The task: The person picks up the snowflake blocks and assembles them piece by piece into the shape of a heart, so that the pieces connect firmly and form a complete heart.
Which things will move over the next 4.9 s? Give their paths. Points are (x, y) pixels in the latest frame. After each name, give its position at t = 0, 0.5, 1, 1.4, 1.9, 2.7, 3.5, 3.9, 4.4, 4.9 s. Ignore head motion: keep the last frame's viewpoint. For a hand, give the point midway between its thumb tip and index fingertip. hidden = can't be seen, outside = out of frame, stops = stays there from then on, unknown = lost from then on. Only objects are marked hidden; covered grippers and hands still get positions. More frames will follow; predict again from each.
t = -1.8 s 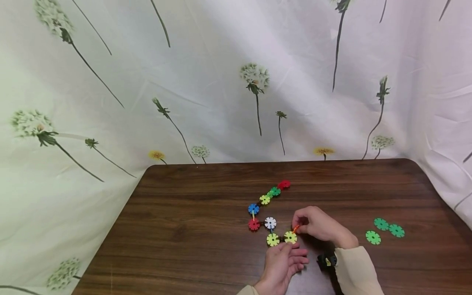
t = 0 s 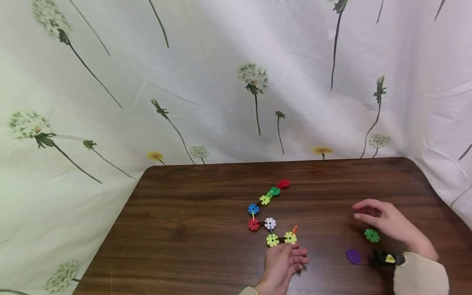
orange snowflake block: (295, 229) (294, 229) (293, 228) (291, 227) (289, 227) (287, 225) (287, 227) stops
light green snowflake block: (372, 236) (371, 235) (370, 233) (359, 226) (315, 212) (294, 218) (293, 222) stops
left hand: (287, 244) (287, 243) (286, 242) (283, 241) (278, 239) stops
right hand: (343, 212) (360, 230) (360, 231) (350, 224) (307, 208) (285, 214) (284, 218) stops

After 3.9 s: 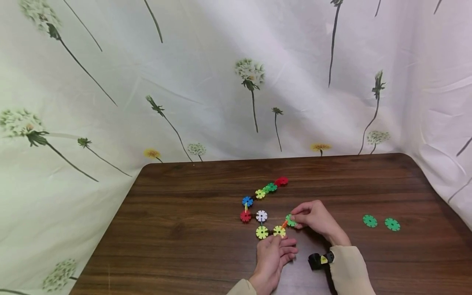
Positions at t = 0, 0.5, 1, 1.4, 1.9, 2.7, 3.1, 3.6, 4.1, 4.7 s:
purple snowflake block: (351, 253) (351, 253) (351, 253) (351, 253) (351, 253) (351, 253) (351, 253) (351, 253) (345, 247) (309, 219)
right hand: (281, 217) (281, 218) (282, 218) (282, 218) (281, 220) (291, 211) (321, 227) (340, 251) (337, 248) (301, 217)

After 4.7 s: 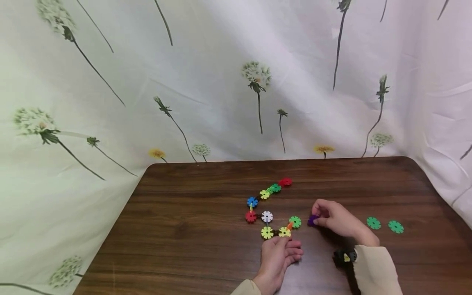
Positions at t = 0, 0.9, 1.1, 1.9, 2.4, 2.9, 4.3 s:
purple snowflake block: (313, 220) (302, 215) stops
right hand: (305, 218) (293, 214) (292, 216) (292, 218) (292, 219) (296, 215) (360, 220)

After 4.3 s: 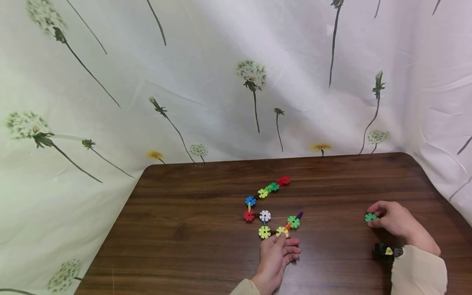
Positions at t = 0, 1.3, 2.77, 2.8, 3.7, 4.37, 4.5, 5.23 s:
green snowflake block: (371, 218) (309, 210) (305, 209) stops
right hand: (358, 218) (299, 206) (297, 204) (297, 204) (295, 208) (293, 208) (293, 208) (354, 203)

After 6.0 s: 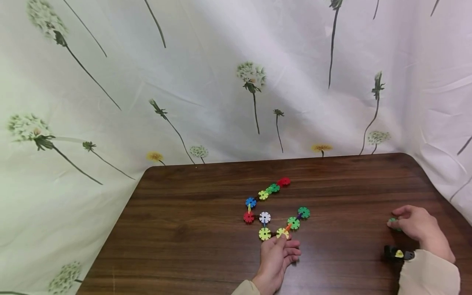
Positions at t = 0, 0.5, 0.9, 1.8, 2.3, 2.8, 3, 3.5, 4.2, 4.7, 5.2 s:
multicolored snowflake block chain: (265, 218) (264, 218) (264, 218) (253, 211) stops
orange snowflake block: (288, 229) (287, 228) (287, 229) (269, 228) hidden hidden hidden hidden hidden hidden hidden
light green snowflake block: (294, 223) (293, 223) (293, 225) (277, 225) (278, 223) (277, 221) (276, 221) (275, 220) hidden hidden (274, 222)
purple snowflake block: (299, 217) (299, 217) (299, 219) (284, 221) stops
green snowflake block: (304, 212) (304, 213) (303, 213) (291, 218) stops
green snowflake block: (392, 222) (390, 220) (360, 215) (303, 212) (301, 213) (299, 212) (299, 213) stops
left hand: (278, 234) (279, 235) (277, 237) (259, 235) (273, 236) (274, 220) stops
right hand: (382, 217) (375, 218) (347, 214) (296, 211) (294, 211) (292, 212) (291, 212) (290, 214) stops

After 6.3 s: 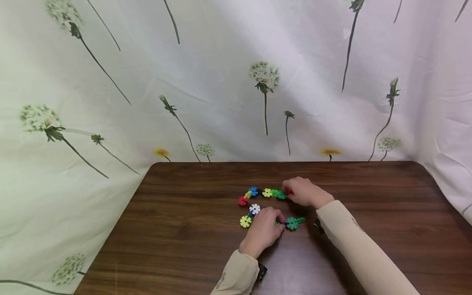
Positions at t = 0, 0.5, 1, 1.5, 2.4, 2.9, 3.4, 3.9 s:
multicolored snowflake block chain: (254, 210) (265, 195) (270, 194) stops
light green snowflake block: hidden hidden (269, 218) (267, 216) (261, 213) stops
purple snowflake block: (285, 224) (280, 222) (275, 222) (272, 222) (267, 220) (265, 220) stops
green snowflake block: (292, 223) (287, 225) (282, 227) (277, 228) (271, 227) (271, 227) stops
green snowflake block: (300, 220) (297, 228) (290, 233) (285, 235) (276, 236) (276, 235) (276, 235) (275, 231)
left hand: (274, 225) (269, 223) (264, 221) (262, 218) (256, 219) stops
right hand: (276, 195) (289, 202) (289, 214) (287, 218) (286, 218) (290, 220) (287, 217) (280, 218)

